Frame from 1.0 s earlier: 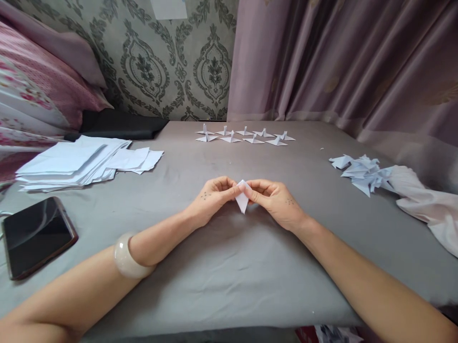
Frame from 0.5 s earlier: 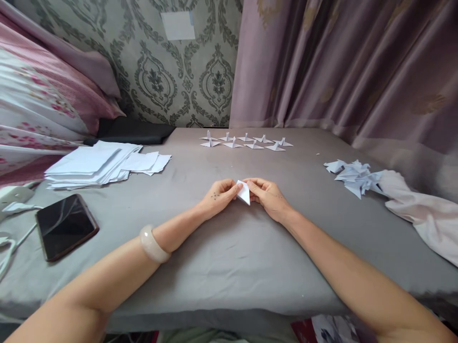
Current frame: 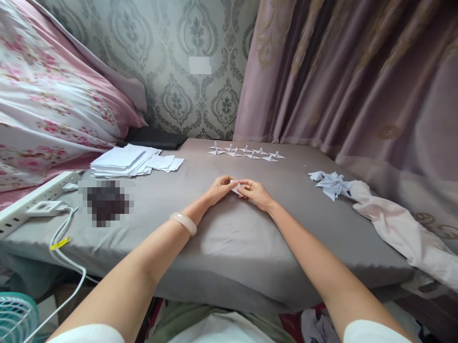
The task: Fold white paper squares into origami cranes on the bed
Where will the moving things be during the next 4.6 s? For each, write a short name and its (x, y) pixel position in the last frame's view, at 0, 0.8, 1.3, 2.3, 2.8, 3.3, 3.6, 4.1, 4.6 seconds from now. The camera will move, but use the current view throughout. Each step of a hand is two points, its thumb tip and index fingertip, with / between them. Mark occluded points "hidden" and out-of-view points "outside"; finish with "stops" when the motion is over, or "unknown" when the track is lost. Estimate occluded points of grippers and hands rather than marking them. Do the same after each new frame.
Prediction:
partly folded white paper crane: (238, 189) (244, 177) (240, 172) (237, 175) (236, 182) stops
left hand: (241, 182)/(237, 184) (244, 177)/(242, 181) (241, 172)/(238, 177) (231, 174)/(235, 175) (230, 183)/(235, 180) stops
right hand: (237, 189)/(238, 184) (255, 166)/(249, 172) (240, 167)/(238, 171) (240, 175)/(236, 176) (242, 184)/(235, 180) (242, 183)/(237, 180) (241, 179)/(237, 181) (240, 178)/(240, 182) (240, 178)/(241, 182)

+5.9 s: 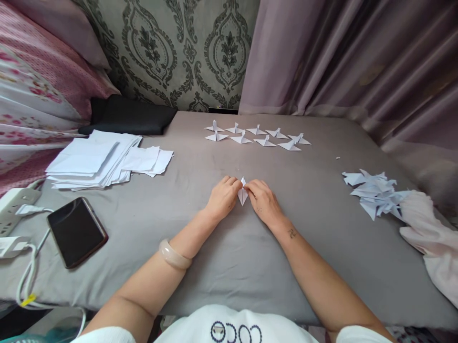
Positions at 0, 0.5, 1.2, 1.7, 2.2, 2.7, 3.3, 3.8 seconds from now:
left hand: (236, 188)/(240, 191) (233, 198)/(240, 198) (227, 186)/(236, 187) (239, 189)/(238, 191) (245, 189)/(243, 183) (250, 189)/(247, 185) (236, 195)/(243, 195) (237, 197)/(242, 195)
right hand: (250, 190)/(242, 191) (251, 197)/(241, 196) (259, 193)/(246, 192) (258, 191)/(247, 191) (249, 190)/(246, 182) (252, 188)/(255, 185) (252, 193)/(245, 194) (250, 200)/(245, 196)

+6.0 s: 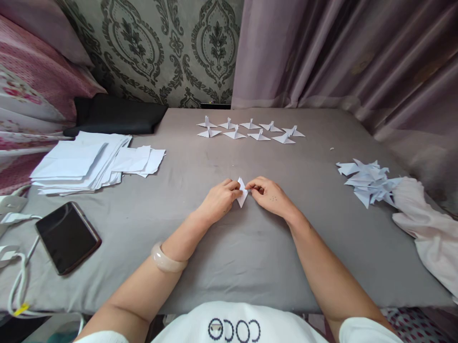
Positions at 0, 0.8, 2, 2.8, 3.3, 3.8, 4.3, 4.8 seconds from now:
partly folded white paper crane: (242, 192) (241, 193) (249, 176) (249, 185) (246, 187) (246, 190) (243, 187) (243, 185)
left hand: (233, 193)/(243, 196) (232, 197)/(238, 200) (242, 187)/(242, 186) (243, 184)/(234, 167) (245, 188)/(244, 187) (248, 192)/(245, 191) (246, 187)/(239, 174) (244, 184)/(241, 187)
right hand: (254, 190)/(246, 190) (251, 198)/(241, 197) (253, 184)/(253, 180) (256, 184)/(251, 183) (251, 187)/(249, 186) (248, 191)/(249, 189) (249, 191)/(247, 182) (250, 186)/(248, 184)

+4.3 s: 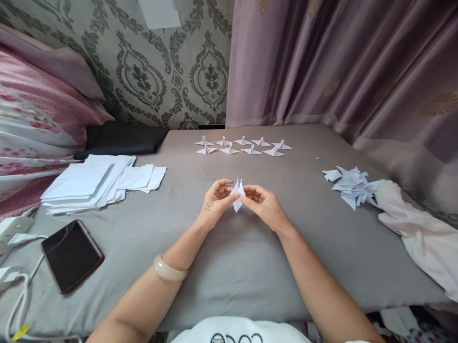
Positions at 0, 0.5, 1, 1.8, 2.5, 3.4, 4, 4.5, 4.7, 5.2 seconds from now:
left hand: (240, 195)/(234, 184) (238, 193)/(236, 196) (237, 191)/(236, 191) (239, 193)/(242, 192) (243, 199)/(245, 203) (246, 203)/(244, 206) (238, 193)/(239, 193) (237, 193)/(237, 192) (238, 194)/(240, 193) (240, 195)/(240, 195)
right hand: (243, 199)/(241, 191) (243, 194)/(242, 193) (237, 201)/(241, 206) (245, 194)/(246, 193) (244, 196)/(244, 198) (243, 196)/(254, 186) (241, 198)/(243, 196) (243, 197)/(241, 199) stops

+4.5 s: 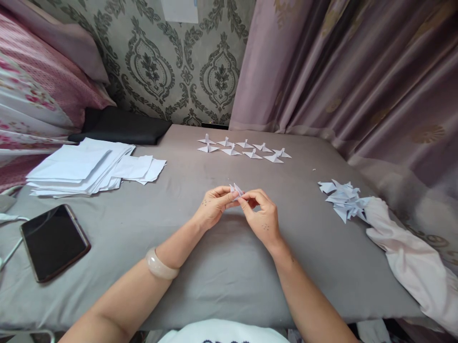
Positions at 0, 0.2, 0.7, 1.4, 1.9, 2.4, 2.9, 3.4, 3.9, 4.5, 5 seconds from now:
partly folded white paper crane: (237, 192) (237, 195) (237, 195) (237, 195) (233, 201) (238, 191) (241, 191) (240, 197) (244, 198) (240, 202) (236, 203)
left hand: (238, 194)/(237, 193) (239, 195)/(240, 194) (241, 197)/(240, 197) (235, 190)/(237, 191) (235, 190)/(234, 192) (239, 193)/(238, 193) (238, 196)/(239, 192) (241, 199)/(242, 195) (242, 199)/(241, 199) (241, 196)/(238, 202) (232, 200)/(231, 199)
right hand: (243, 198)/(241, 200) (243, 197)/(240, 199) (243, 199)/(238, 201) (242, 197)/(241, 193) (238, 201)/(239, 204) (243, 196)/(243, 196) (241, 198)/(246, 186) (247, 195)/(245, 196) (250, 192)/(246, 189) (246, 196)/(243, 198) (242, 200)/(238, 199)

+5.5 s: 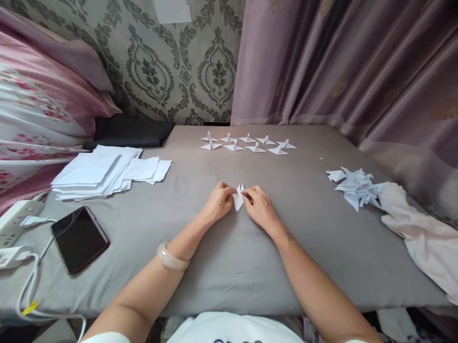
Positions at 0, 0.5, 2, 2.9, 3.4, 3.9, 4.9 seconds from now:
partly folded white paper crane: (238, 197) (239, 197) (238, 197) (239, 197) (238, 197) (239, 197) (246, 205)
left hand: (230, 196)/(238, 194) (233, 196)/(239, 196) (235, 193)/(234, 195) (233, 193)/(235, 193) (226, 201)/(237, 202) (228, 196)/(233, 197) (246, 197)/(242, 196)

